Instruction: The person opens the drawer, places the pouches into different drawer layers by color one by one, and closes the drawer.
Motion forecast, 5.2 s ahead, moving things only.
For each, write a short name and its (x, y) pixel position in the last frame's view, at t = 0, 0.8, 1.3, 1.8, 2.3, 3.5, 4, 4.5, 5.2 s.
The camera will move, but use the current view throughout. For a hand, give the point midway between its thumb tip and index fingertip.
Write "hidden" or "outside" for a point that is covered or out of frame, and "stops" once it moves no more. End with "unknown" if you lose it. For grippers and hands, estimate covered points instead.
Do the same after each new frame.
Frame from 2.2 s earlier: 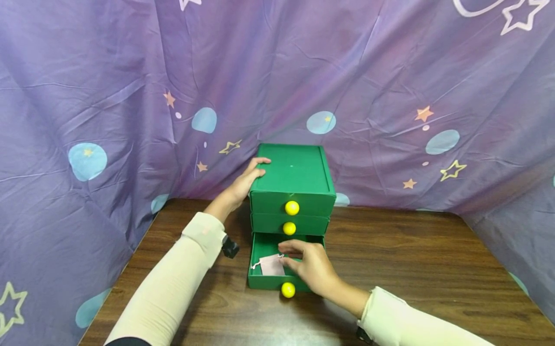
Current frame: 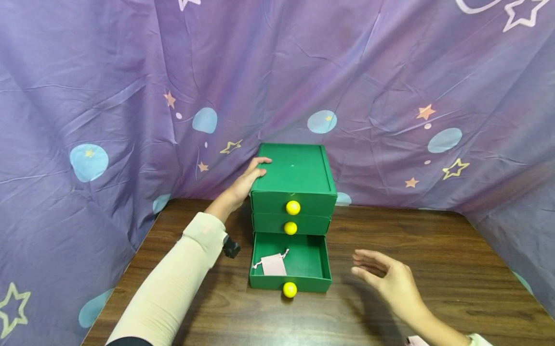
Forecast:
pink drawstring pouch: (417, 342) (417, 342) (417, 342) (417, 342) (417, 342) (416, 341) (416, 337) (411, 334) (393, 324)
right hand: (359, 259) (384, 271) (401, 282) (412, 295) (418, 310) (427, 330) (423, 328) (417, 322) (398, 304)

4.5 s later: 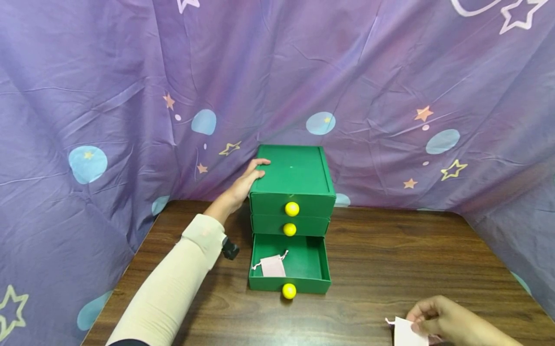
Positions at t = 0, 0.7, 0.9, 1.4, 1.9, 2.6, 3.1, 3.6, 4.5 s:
pink drawstring pouch: (410, 334) (392, 325) (386, 320) (378, 314) (371, 308) (361, 301) (350, 293) (340, 284) (320, 267)
right hand: (416, 323) (397, 305) (391, 300) (382, 294) (376, 289) (366, 283) (355, 276) (346, 268) (329, 252)

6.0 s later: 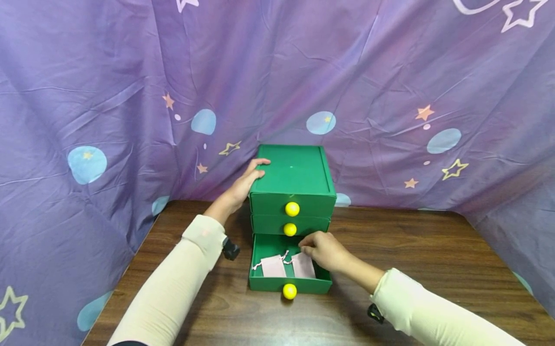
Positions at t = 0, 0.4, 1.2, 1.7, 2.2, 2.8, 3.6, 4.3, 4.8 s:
right hand: (308, 246) (307, 246) (310, 248) (311, 253) (311, 260) (314, 269) (311, 287) (305, 294) (299, 292)

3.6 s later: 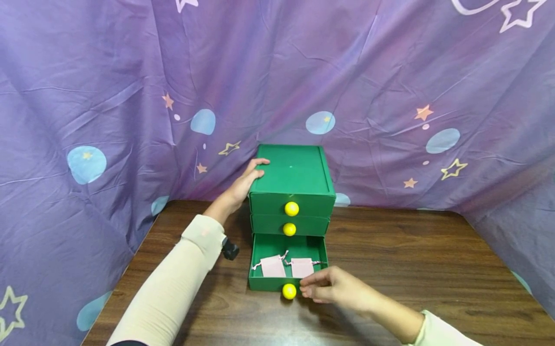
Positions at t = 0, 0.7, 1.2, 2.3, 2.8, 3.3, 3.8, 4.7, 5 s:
green drawer with yellow knob: (290, 271) (290, 271) (290, 271) (289, 270) (289, 269) (289, 267) (288, 263) (288, 256) (288, 254)
right hand: (311, 286) (304, 294) (299, 292) (293, 286) (293, 284) (293, 281) (292, 274) (294, 264) (293, 261)

